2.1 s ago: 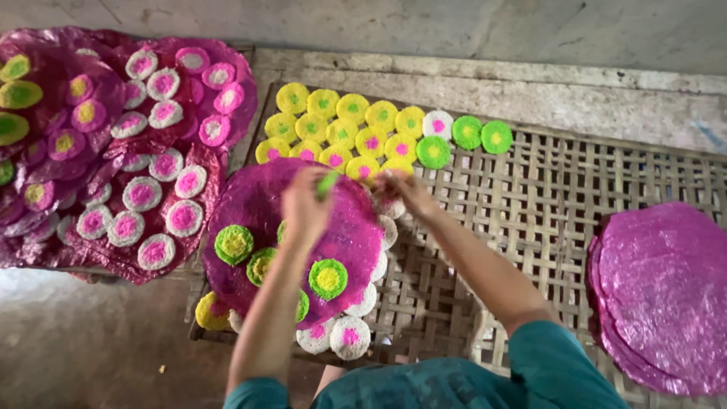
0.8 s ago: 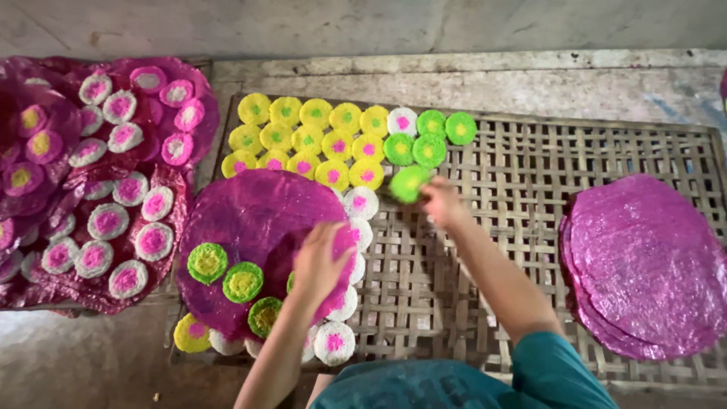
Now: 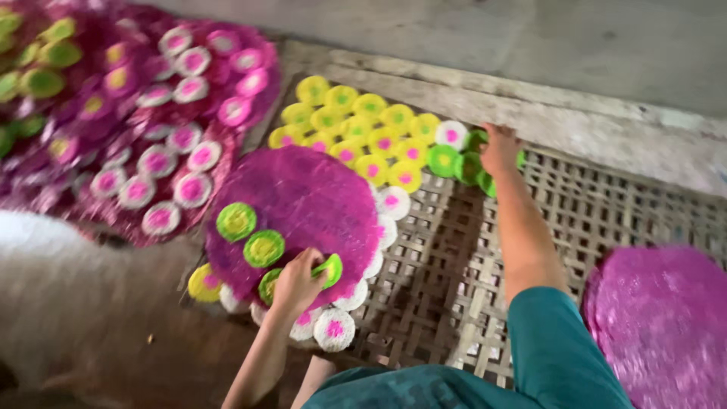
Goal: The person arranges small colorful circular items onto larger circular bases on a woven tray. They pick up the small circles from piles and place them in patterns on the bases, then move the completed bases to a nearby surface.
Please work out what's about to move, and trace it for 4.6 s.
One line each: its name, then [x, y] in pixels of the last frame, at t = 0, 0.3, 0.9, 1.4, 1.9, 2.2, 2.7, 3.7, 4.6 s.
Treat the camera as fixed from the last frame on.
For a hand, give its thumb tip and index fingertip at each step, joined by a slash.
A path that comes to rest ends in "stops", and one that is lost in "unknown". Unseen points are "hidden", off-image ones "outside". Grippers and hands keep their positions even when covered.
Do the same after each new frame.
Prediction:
green disc with yellow center: [492, 181] [461, 193] stops
green disc with yellow center: [329, 270] [323, 274] [411, 252] [414, 184] [407, 193] stops
green disc with yellow center: [264, 249] [264, 249] [264, 249] [251, 249] [280, 240] [382, 236] [406, 220] stops
green disc with yellow center: [236, 222] [236, 222] [236, 222] [236, 222] [236, 222] [236, 222] [236, 222] [376, 269] [394, 247]
round magenta plastic sheet: [293, 227] [293, 227] [293, 227] [293, 227] [293, 227] [293, 227] [293, 227] [293, 227] [272, 229]
left hand: [325, 271]/[319, 266] [343, 268]/[335, 256] [264, 245]/[240, 219] [264, 250]/[261, 231] [291, 245]/[284, 245] [382, 234]/[374, 217] [393, 221]/[388, 206] [381, 260]/[374, 239] [280, 301]/[274, 292]
right hand: [485, 148]/[486, 126] [424, 190]/[425, 188] [440, 250]/[441, 241] [432, 186]/[443, 175] [426, 190]/[435, 172] [407, 230]/[400, 224] [417, 216]/[419, 201] [394, 262]/[388, 249] [333, 303]/[329, 291]

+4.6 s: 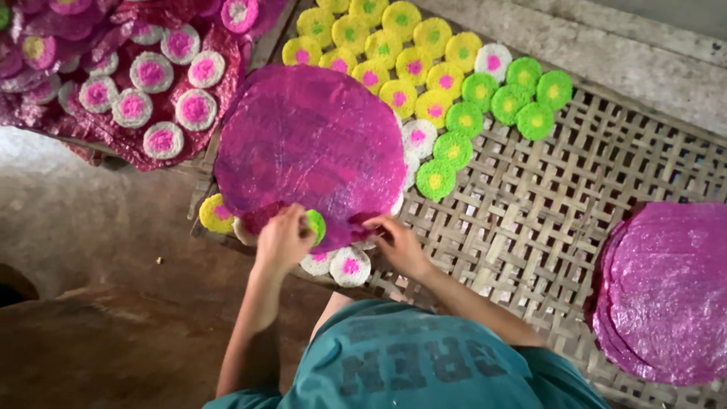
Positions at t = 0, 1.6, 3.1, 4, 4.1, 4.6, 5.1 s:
green disc with yellow center: [311, 226] [428, 202] stops
green disc with yellow center: hidden [339, 119] [403, 251] [408, 232] stops
green disc with yellow center: hidden [346, 170] [361, 166] [382, 277] [382, 277] [390, 266] [390, 266]
green disc with yellow center: hidden [297, 210] [297, 210] [297, 210] [297, 210] [294, 194] [295, 196]
round magenta plastic sheet: [309, 157] [658, 279] stops
left hand: [312, 232]/[304, 223] [336, 128]/[311, 122] [352, 171]/[348, 161] [333, 226]/[325, 201] [323, 220]/[311, 191] [295, 191]/[275, 167] [285, 186]/[268, 170]

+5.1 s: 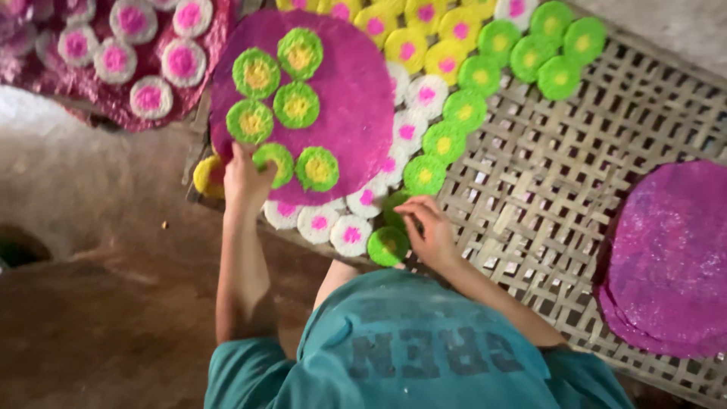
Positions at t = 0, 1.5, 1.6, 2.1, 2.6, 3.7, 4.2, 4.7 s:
green disc with yellow center: [273, 165] [541, 43] stops
green disc with yellow center: [250, 122] [432, 131] [418, 140] [419, 129] [432, 114] [523, 84] stops
green disc with yellow center: [296, 105] [296, 105] [296, 105] [296, 105] [302, 92] [459, 148] [486, 130] [502, 119]
green disc with yellow center: [318, 169] [318, 169] [318, 169] [318, 169] [318, 169] [318, 169] [321, 153] [444, 181]
left hand: [274, 159]/[256, 143] [392, 122]/[390, 109] [343, 106]/[340, 93] [288, 105]/[280, 85] [287, 101]/[282, 89] [445, 170]/[441, 145] [316, 153]/[305, 141] [375, 129]/[369, 104]
right hand: [407, 216]/[401, 208] [461, 121]/[454, 112] [475, 129]/[471, 119] [419, 149]/[416, 138] [445, 127]/[448, 116] [468, 158]/[452, 153] [476, 146]/[489, 123] [448, 182]/[445, 169]

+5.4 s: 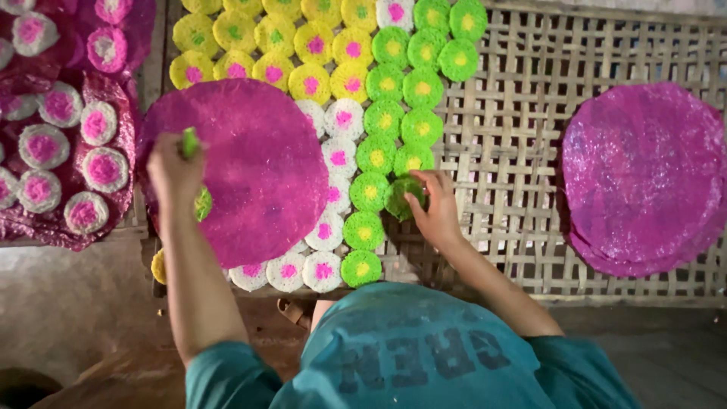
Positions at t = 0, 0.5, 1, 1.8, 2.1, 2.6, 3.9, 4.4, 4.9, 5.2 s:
green disc with yellow center: [406, 197] [426, 185] stops
green disc with yellow center: [189, 143] [418, 228] [408, 234] [422, 223] stops
green disc with yellow center: [200, 204] [200, 204] [200, 204] [245, 211] [411, 254] [405, 252] [435, 261] stops
round magenta plastic sheet: [234, 173] [234, 173] [234, 173] [234, 173] [234, 173] [234, 173] [695, 175] [652, 174] [685, 174] [685, 174]
left hand: [208, 146]/[196, 143] [415, 239]/[405, 205] [399, 228]/[399, 209] [254, 215]/[247, 202] [395, 255]/[395, 225] [374, 227]/[369, 202] [580, 184]/[591, 154] [603, 171]/[606, 133] [562, 202]/[565, 171] [445, 241]/[442, 217]
right hand: [406, 195]/[410, 173] [423, 229]/[418, 212] [413, 239]/[427, 218] [405, 246]/[401, 233] [420, 244]/[411, 230] [411, 252]/[420, 233] outside [694, 201]/outside outside [583, 221]/[607, 210]

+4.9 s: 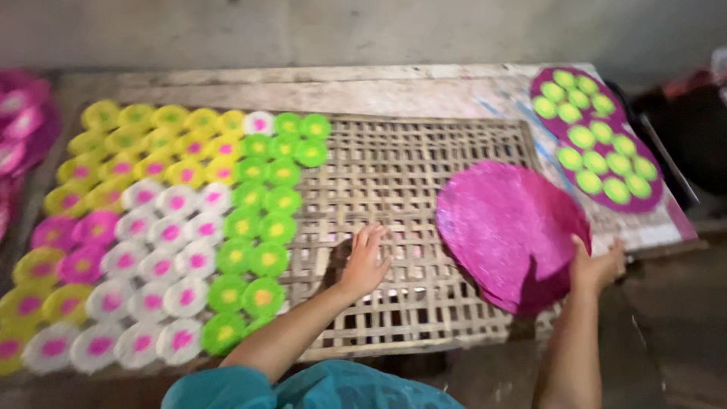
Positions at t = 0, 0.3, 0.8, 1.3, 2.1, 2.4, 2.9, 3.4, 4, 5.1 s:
round dark red plastic sheet: hidden hidden hidden hidden outside outside outside outside outside [162, 259]
yellow disc with green center: hidden hidden hidden hidden outside outside outside outside [40, 291] [323, 148]
yellow disc with green center: hidden hidden hidden hidden outside outside outside outside outside [252, 257]
yellow disc with green center: hidden hidden hidden hidden outside outside outside outside [30, 339] [222, 243]
yellow disc with green center: hidden hidden hidden hidden hidden outside outside outside [86, 355] [251, 277]
yellow disc with green center: hidden hidden hidden hidden hidden hidden outside outside outside [191, 271]
yellow disc with green center: hidden hidden hidden hidden outside outside outside outside outside [165, 251]
yellow disc with green center: hidden hidden hidden hidden outside outside outside outside outside [170, 202]
left hand: [391, 259]/[385, 230] [271, 301]/[263, 276] [41, 381]/[29, 358] outside outside outside outside outside outside [241, 217]/[240, 200]
right hand: [572, 237]/[613, 237] [416, 277]/[433, 264] [118, 332]/[114, 318] outside outside outside outside outside [11, 385]/[32, 372] [255, 278]/[247, 259]

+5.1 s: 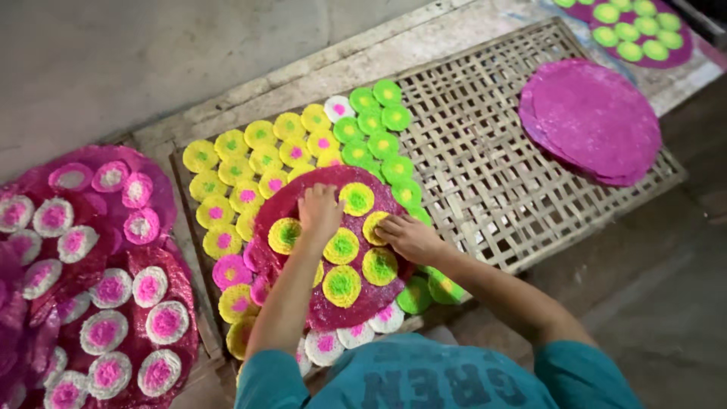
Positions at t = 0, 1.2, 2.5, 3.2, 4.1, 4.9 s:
round dark red plastic sheet: [332, 248] [322, 190] stops
yellow disc with green center: [378, 227] [373, 158] [403, 137] stops
yellow disc with green center: hidden [308, 180] [411, 166] stops
yellow disc with green center: [341, 245] [341, 245] [319, 220] [410, 206] [423, 190] [423, 190]
yellow disc with green center: [379, 266] [379, 266] [379, 266] [356, 243] [433, 240] [435, 224]
yellow disc with green center: [342, 285] [342, 285] [342, 285] [342, 285] [323, 263] [438, 262]
left hand: [341, 203]/[332, 189] [380, 160]/[365, 146] [311, 217]/[305, 204] [368, 230]/[356, 207] [332, 252]/[327, 229] [363, 221]/[346, 194]
right hand: [388, 244]/[376, 231] [396, 143]/[381, 157] [414, 165]/[413, 154] [417, 203]/[412, 190] [437, 239]/[433, 229] [438, 258]/[435, 247]

